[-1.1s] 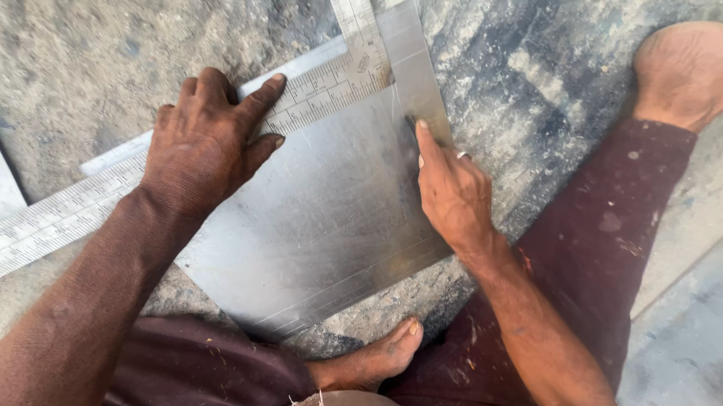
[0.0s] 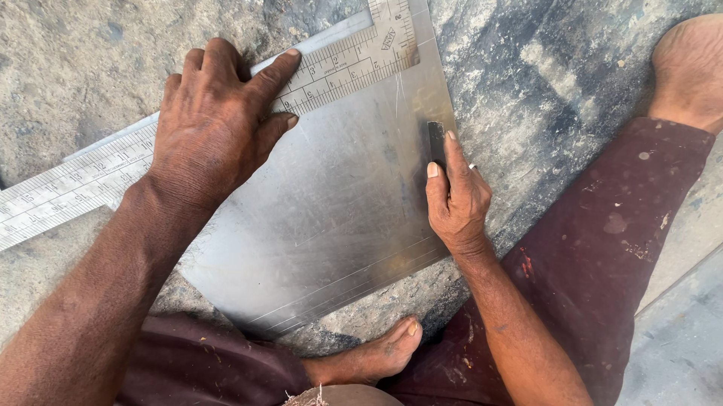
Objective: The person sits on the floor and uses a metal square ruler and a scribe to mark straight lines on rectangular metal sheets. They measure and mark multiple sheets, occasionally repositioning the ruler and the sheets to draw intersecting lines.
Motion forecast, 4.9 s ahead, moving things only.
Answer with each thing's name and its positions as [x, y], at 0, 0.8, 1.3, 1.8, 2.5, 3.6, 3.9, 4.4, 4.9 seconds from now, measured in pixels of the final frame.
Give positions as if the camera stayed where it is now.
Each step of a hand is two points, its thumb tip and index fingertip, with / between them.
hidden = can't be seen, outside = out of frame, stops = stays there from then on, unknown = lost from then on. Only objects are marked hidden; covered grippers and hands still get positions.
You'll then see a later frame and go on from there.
L-shaped metal square ruler: [305, 85] [309, 83] [310, 83] [310, 83] [304, 86] [323, 78] [326, 76] [328, 71] [329, 71]
small flat black scribe: [436, 143] [447, 98] [441, 85] [436, 81] [439, 129] [460, 125] [465, 110] [459, 104] [466, 87]
left hand: [288, 122]/[290, 63] [294, 125]/[299, 62] [295, 125]/[297, 62] [294, 124]/[299, 62] [292, 127]/[294, 65] [308, 121]/[308, 59] [310, 118]/[311, 57] [314, 114]/[321, 48] [313, 113]/[320, 48]
right hand: [437, 167]/[453, 136] [450, 122]/[463, 87] [444, 114]/[457, 72] [441, 108]/[451, 66] [449, 155]/[456, 114] [460, 150]/[474, 113] [465, 137]/[481, 98] [462, 131]/[474, 93] [469, 114]/[481, 74]

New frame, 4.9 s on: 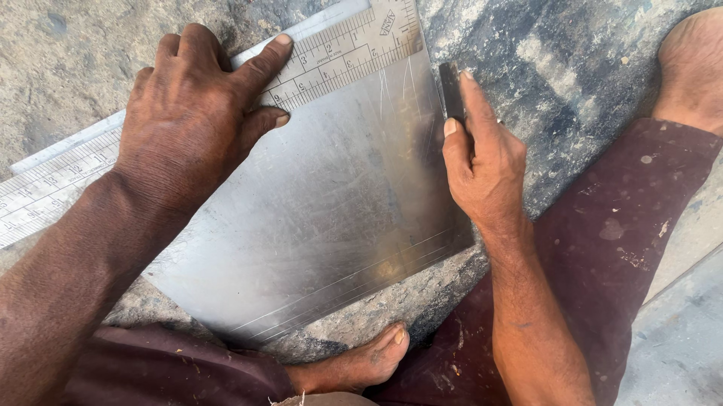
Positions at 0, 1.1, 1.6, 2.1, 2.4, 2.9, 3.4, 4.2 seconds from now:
L-shaped metal square ruler: [296, 74] [295, 77] [290, 80] [288, 82] [276, 104] [49, 327] outside outside
small flat black scribe: [451, 91] [433, 74] [428, 70] [378, 159] [351, 206] [311, 277] [294, 211] hidden
rectangular metal sheet with scribed lines: [300, 176] [300, 176] [300, 176] [300, 176] [300, 176] [284, 190] [276, 141] [309, 177]
left hand: [280, 122]/[284, 49] [279, 124]/[281, 52] [278, 124]/[278, 51] [275, 123]/[274, 53] [267, 151]/[263, 75] [51, 376]/[11, 322] outside outside
right hand: [454, 121]/[466, 78] [441, 103]/[450, 56] [442, 101]/[449, 53] [447, 136]/[449, 89] [432, 229]/[454, 187] [284, 317]/[314, 267] [261, 259]/[305, 205] [263, 228]/[286, 181]

